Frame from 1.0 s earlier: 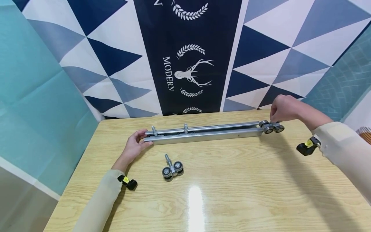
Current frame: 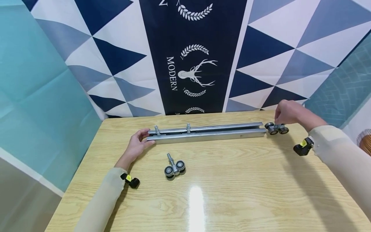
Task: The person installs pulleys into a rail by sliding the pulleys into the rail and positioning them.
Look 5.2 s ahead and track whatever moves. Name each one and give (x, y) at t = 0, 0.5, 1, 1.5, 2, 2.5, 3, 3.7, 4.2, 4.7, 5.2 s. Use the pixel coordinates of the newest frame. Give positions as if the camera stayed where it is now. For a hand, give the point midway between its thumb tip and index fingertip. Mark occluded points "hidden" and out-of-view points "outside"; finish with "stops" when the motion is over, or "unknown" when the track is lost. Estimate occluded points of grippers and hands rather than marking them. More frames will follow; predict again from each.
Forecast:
metal four-wheel pulley with bolt: (277, 128) (276, 131) (275, 132) (275, 132) (275, 131) (275, 132) (274, 129) (271, 129) (268, 130) (260, 129) (256, 128)
right hand: (283, 122) (280, 126) (280, 126) (280, 124) (281, 124) (280, 125) (279, 123) (275, 122) (271, 123) (265, 123) (261, 123)

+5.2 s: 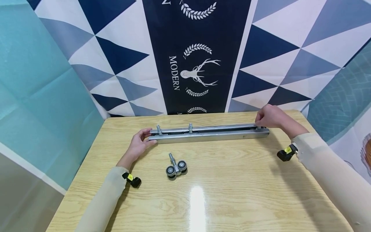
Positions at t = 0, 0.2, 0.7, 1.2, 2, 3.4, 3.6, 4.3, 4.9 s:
metal four-wheel pulley with bolt: (259, 129) (259, 127) (259, 126) (255, 126) (242, 127) (221, 128) stops
right hand: (264, 124) (264, 121) (267, 120) (263, 121) (249, 122) (226, 123) stops

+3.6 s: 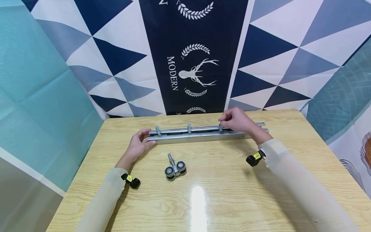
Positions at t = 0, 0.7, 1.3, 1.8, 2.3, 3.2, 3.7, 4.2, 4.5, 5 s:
right hand: (227, 123) (227, 124) (225, 124) (226, 124) (225, 124) (223, 122) (216, 130) (205, 139) (199, 143) (190, 151)

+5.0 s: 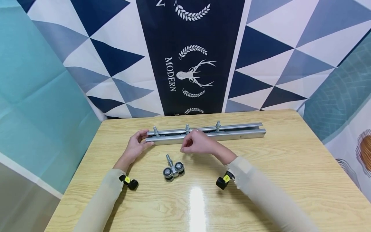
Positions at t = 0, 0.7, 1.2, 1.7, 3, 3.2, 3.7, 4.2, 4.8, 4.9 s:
right hand: (188, 151) (175, 151) (171, 156) (171, 160) (172, 160) (172, 160) (172, 161) (171, 159) (172, 161) (173, 162)

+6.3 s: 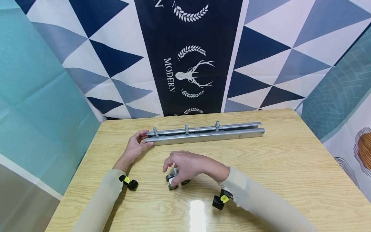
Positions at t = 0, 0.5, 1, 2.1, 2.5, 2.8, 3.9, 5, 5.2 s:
metal four-wheel pulley with bolt: (177, 179) (177, 178) (177, 180) (176, 179) (177, 172) (182, 168) (215, 153) (242, 137) (246, 134)
right hand: (173, 179) (175, 181) (179, 182) (180, 179) (181, 172) (187, 168) (219, 151) (247, 133) (251, 130)

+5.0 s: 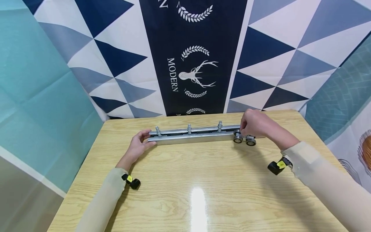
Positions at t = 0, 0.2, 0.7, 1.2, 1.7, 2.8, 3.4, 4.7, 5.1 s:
metal four-wheel pulley with bolt: (245, 137) (249, 135) (263, 128) (273, 126) (281, 126) (280, 133) (280, 133) (277, 130) (274, 130)
right hand: (250, 133) (254, 130) (269, 123) (280, 120) (287, 120) (286, 128) (287, 129) (285, 125) (280, 125)

